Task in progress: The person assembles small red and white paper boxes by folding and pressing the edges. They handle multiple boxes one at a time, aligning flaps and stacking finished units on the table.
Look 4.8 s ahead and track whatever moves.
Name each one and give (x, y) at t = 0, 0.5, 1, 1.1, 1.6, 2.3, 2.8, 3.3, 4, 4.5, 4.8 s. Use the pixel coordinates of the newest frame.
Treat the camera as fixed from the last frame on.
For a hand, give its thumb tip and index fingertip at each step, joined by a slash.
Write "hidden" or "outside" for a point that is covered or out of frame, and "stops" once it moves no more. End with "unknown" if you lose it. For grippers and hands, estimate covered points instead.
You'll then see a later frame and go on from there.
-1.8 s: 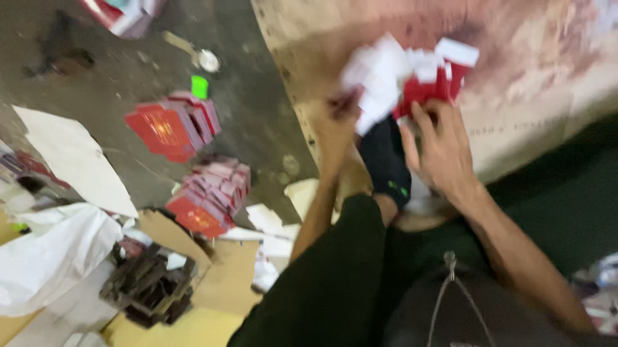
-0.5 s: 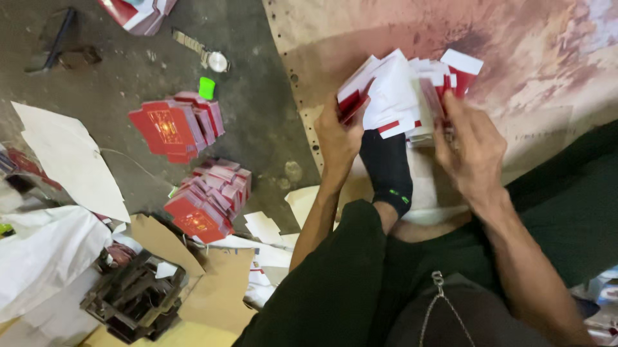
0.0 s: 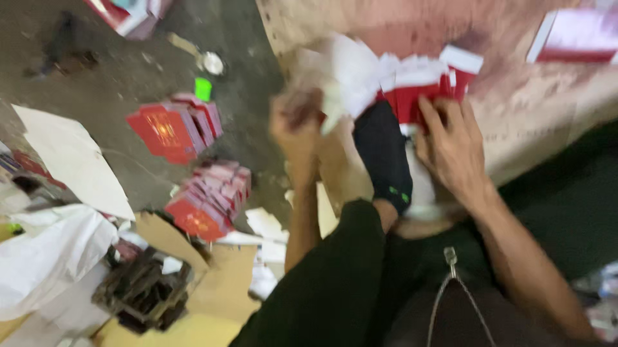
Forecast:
stack of red and white paper box blanks: (372, 82) (392, 98) (331, 87) (349, 79) (409, 94) (363, 83) (398, 89) (396, 94) (390, 93) (375, 84) (371, 85)
loose red and white box blank: (577, 37) (553, 42) hidden hidden hidden hidden hidden hidden hidden hidden hidden
left hand: (321, 97)/(311, 93) (353, 96)/(337, 86) (311, 104)/(295, 91) (317, 105)/(303, 85) (384, 110)/(371, 100) (356, 100)/(346, 89) (372, 105)/(359, 91) (355, 93)/(346, 78) (371, 122)/(357, 111) (353, 97)/(340, 92) (355, 105)/(345, 96)
right hand: (418, 134)/(418, 108) (571, 76)/(578, 24) (408, 129)/(391, 111) (413, 119)/(412, 100) (423, 126)/(429, 104) (397, 134)/(412, 101) (411, 118)/(417, 100) (402, 124)/(408, 97) (411, 121)/(417, 107) (393, 131)/(406, 100) (398, 139)/(404, 114)

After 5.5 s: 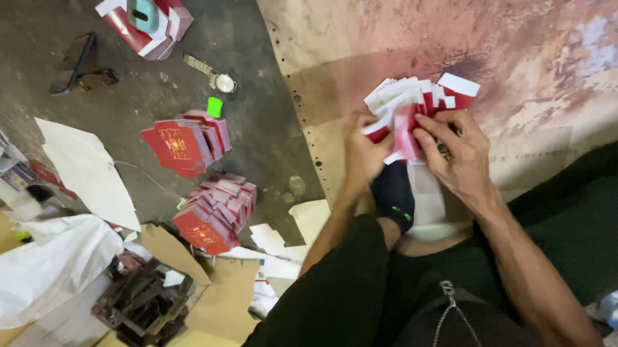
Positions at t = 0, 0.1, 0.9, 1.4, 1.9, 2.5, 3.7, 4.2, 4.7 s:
stack of red and white paper box blanks: (413, 111) (409, 109) (411, 116) (409, 113) (405, 118) (417, 103) (429, 120) (419, 116) (424, 120)
left hand: (385, 119)/(370, 109) (378, 129)/(369, 114) (400, 124)/(388, 126) (390, 126)/(375, 127) (385, 127)/(379, 117) (406, 129)/(391, 109) (412, 147)/(403, 81) (387, 114)/(370, 75) (416, 126)/(422, 120)
right hand: (429, 122)/(423, 102) (424, 143)/(415, 130) (431, 129)/(430, 116) (423, 137)/(424, 118) (426, 131)/(421, 115) (427, 144)/(424, 134) (424, 142)/(441, 120) (425, 135)/(456, 84) (445, 118)/(452, 87)

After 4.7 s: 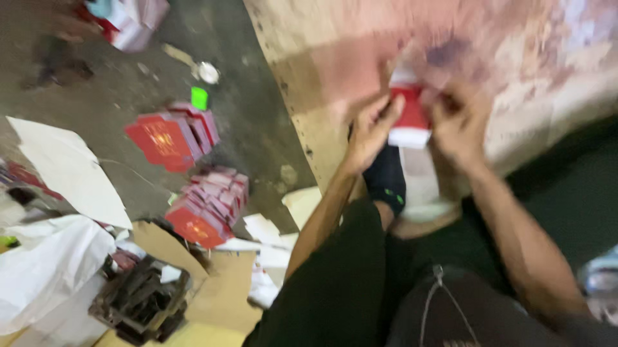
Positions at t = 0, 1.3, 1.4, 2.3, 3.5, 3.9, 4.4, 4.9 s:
stack of red and white paper box blanks: (410, 108) (421, 108) (426, 109) (411, 119) (387, 103) (386, 95) (393, 106) (398, 106)
left hand: (403, 115)/(409, 110) (427, 140)/(413, 72) (424, 148)/(414, 80) (408, 132)/(401, 106) (372, 102)/(369, 85) (395, 118)/(373, 90) (381, 104)/(378, 86) (392, 118)/(383, 98)
right hand: (430, 105)/(436, 74) (449, 182)/(436, 95) (409, 201)/(404, 118) (440, 87)/(441, 65) (379, 157)/(434, 95) (402, 119)/(453, 65) (409, 115)/(461, 83) (410, 123)/(466, 83)

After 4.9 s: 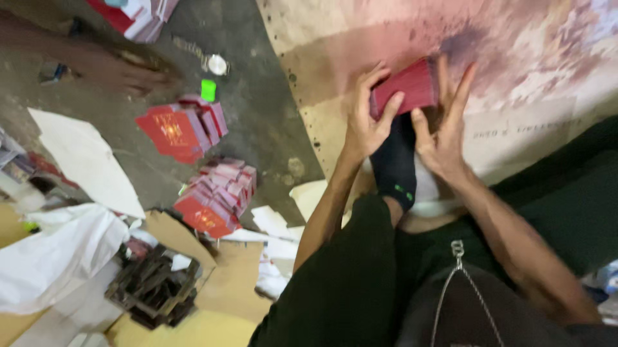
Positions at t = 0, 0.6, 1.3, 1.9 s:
stack of red and white paper box blanks: (406, 88) (397, 111) (392, 95) (399, 90)
left hand: (399, 101)/(389, 80) (385, 94)/(387, 86) (382, 99)/(383, 90) (394, 108)/(385, 92)
right hand: (418, 106)/(480, 61) (404, 123)/(458, 82) (409, 125)/(399, 95) (410, 108)/(408, 80)

